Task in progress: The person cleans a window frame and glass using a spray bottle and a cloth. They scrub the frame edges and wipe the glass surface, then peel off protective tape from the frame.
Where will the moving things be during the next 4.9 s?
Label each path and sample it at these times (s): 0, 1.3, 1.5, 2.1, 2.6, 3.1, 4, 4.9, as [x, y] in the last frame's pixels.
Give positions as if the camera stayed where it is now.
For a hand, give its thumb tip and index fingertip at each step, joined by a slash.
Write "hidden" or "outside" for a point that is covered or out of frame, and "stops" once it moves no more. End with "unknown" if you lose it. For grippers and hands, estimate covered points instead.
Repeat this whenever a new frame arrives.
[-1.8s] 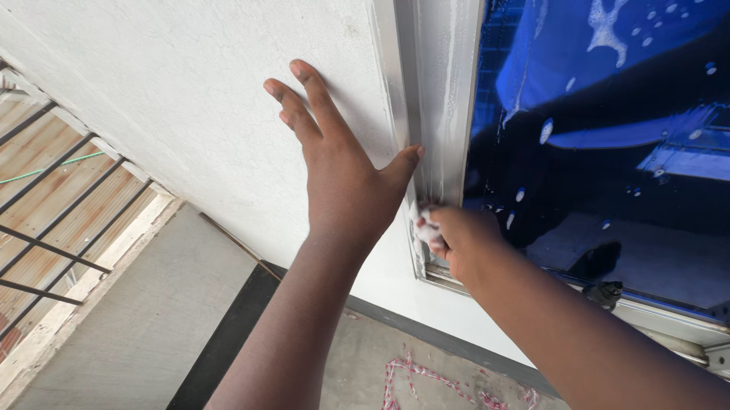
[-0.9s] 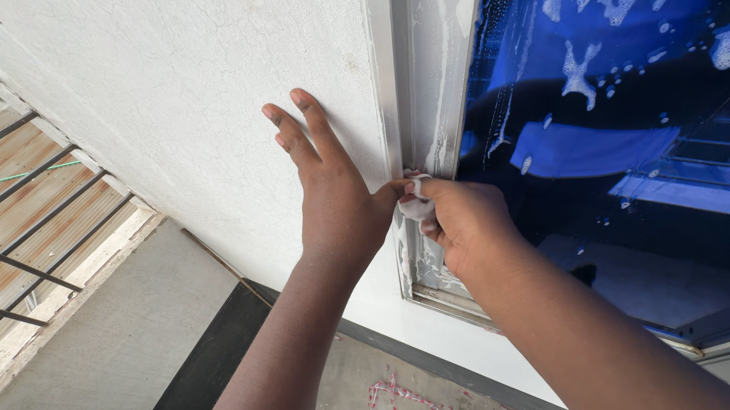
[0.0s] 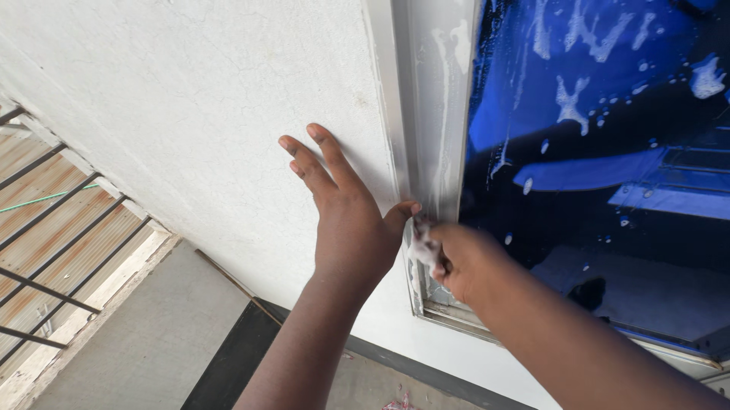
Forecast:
soapy red sponge: [425, 245] [425, 254] [426, 269] [421, 198] [420, 201] [416, 135] [406, 38] [416, 154]
left hand: [419, 207]/[309, 128] [405, 202]/[308, 120] stops
right hand: [431, 231]/[423, 229] [423, 241]/[429, 246] [422, 255]/[427, 261] [422, 192]/[422, 198] [422, 191]/[419, 193] [424, 152]/[411, 127] [420, 79]/[409, 27] [424, 172]/[412, 159]

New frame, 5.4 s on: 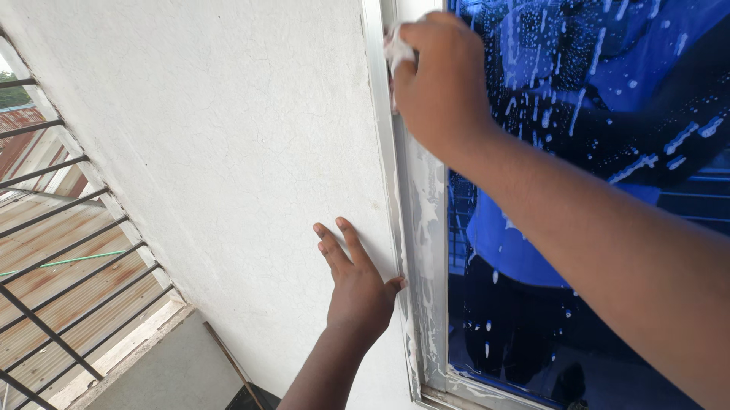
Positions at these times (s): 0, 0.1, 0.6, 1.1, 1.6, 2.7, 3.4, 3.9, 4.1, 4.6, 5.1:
soapy red sponge: [398, 51] [404, 56] [405, 203] [391, 65] [408, 243] [410, 112] [410, 183] [412, 115] [412, 90] [408, 78] [416, 183]
left hand: [403, 282]/[337, 221] [407, 282]/[338, 223] [400, 264]/[327, 220] [406, 268]/[329, 217] [400, 261]/[334, 222] [392, 166]/[304, 52] [387, 166]/[298, 55] stops
right hand: [407, 70]/[397, 47] [412, 70]/[400, 41] [417, 245]/[405, 202] [397, 79]/[387, 57] [419, 260]/[414, 247] [421, 127]/[413, 104] [421, 191]/[412, 176] unknown

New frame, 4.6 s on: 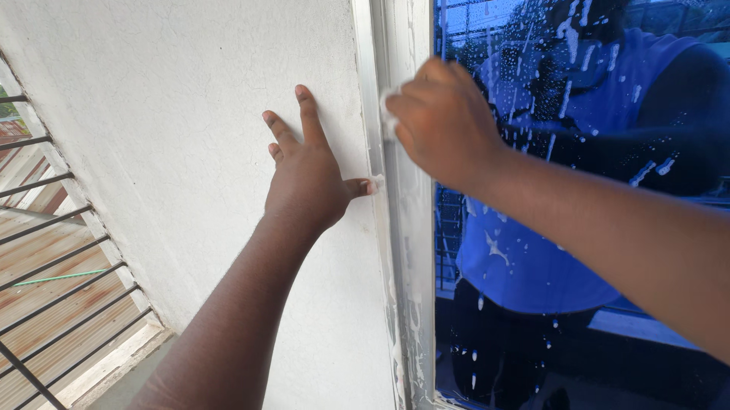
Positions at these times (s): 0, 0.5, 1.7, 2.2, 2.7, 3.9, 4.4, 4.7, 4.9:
soapy red sponge: [390, 112] [399, 206] hidden [444, 275] [485, 238] [450, 307] [433, 266] [430, 227] [412, 163]
left hand: [374, 186]/[293, 84] [373, 186]/[290, 85] [372, 200]/[357, 199] unknown
right hand: [403, 118]/[393, 109] [405, 232]/[398, 214] [408, 217]/[412, 211] [396, 313]/[408, 310] [443, 232]/[437, 255] [425, 292]/[436, 311] [432, 270]/[427, 248] [427, 225]/[422, 210] [408, 172]/[403, 162]

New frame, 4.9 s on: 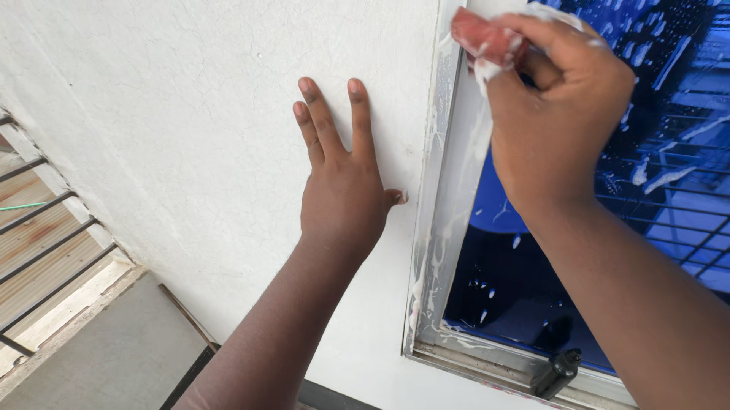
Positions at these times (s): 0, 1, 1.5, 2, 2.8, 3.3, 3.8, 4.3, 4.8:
soapy red sponge: [488, 43] [411, 248] [438, 56] [409, 273] [410, 308] [411, 341] [412, 349] [413, 275] [449, 277]
left hand: [398, 195]/[349, 80] [391, 189]/[345, 74] [390, 187]/[344, 70] [389, 189]/[342, 73] [391, 198]/[355, 125] [388, 251]/[354, 179] [392, 249]/[358, 186] [384, 247]/[351, 178] [407, 248]/[350, 163]
right hand: [478, 60]/[475, 42] [413, 246]/[426, 236] [443, 70]/[445, 43] [414, 270]/[401, 264] [416, 313]/[421, 314] [419, 337]/[421, 339] [403, 349]/[414, 351] [415, 290]/[412, 285] [443, 294]/[438, 285]

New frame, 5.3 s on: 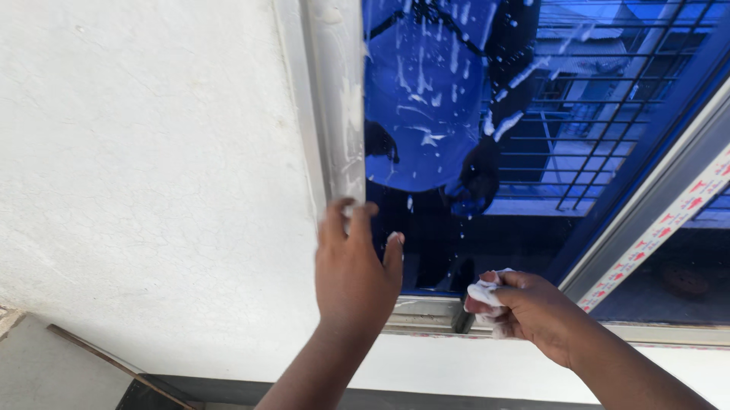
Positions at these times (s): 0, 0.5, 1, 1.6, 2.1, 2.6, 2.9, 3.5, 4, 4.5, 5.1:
soapy red sponge: [485, 300] [548, 311] [538, 287] [508, 244] [460, 196] [614, 68] [399, 232] [369, 189] [437, 36] [423, 251] [516, 194]
black spray bottle: [463, 317] [472, 289] [460, 305] [379, 290] [369, 250] [370, 234] [369, 234] [345, 240] [337, 252] [355, 248] [399, 242]
left hand: [398, 241]/[367, 213] [488, 304]/[458, 292] [473, 303]/[452, 305] [396, 283]/[375, 294] [395, 256]/[373, 262] [397, 243]/[372, 245] [395, 240]/[373, 240] [376, 246]/[344, 233] [365, 254]/[343, 253] [381, 253]/[362, 252] [419, 259]/[401, 243]
right hand: [487, 282]/[477, 287] [553, 299]/[546, 294] [548, 263]/[538, 274] [506, 254]/[510, 243] [468, 198]/[471, 192] [607, 88]/[587, 85] [407, 235]/[399, 224] [383, 199]/[384, 201] [431, 76]/[421, 82] [435, 252]/[425, 244] [532, 197]/[521, 191]

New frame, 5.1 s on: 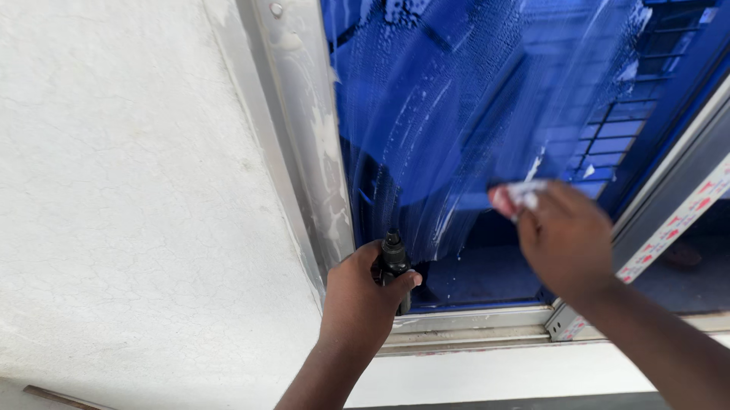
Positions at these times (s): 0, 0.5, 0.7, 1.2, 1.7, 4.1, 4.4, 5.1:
soapy red sponge: [511, 199] [612, 218] [650, 231] [643, 250] [631, 209] outside outside outside
black spray bottle: [395, 268] [519, 288] [570, 289] [579, 301] [592, 302] stops
left hand: [419, 282]/[397, 265] [526, 306]/[502, 285] [570, 311]/[550, 289] [572, 323]/[553, 307] [566, 301]/[528, 270] [322, 31]/outside [320, 26]/outside [309, 28]/outside
right hand: [528, 200]/[516, 196] [631, 227]/[627, 208] [670, 242]/[673, 226] [663, 258]/[663, 242] [648, 220]/[654, 198] outside outside outside

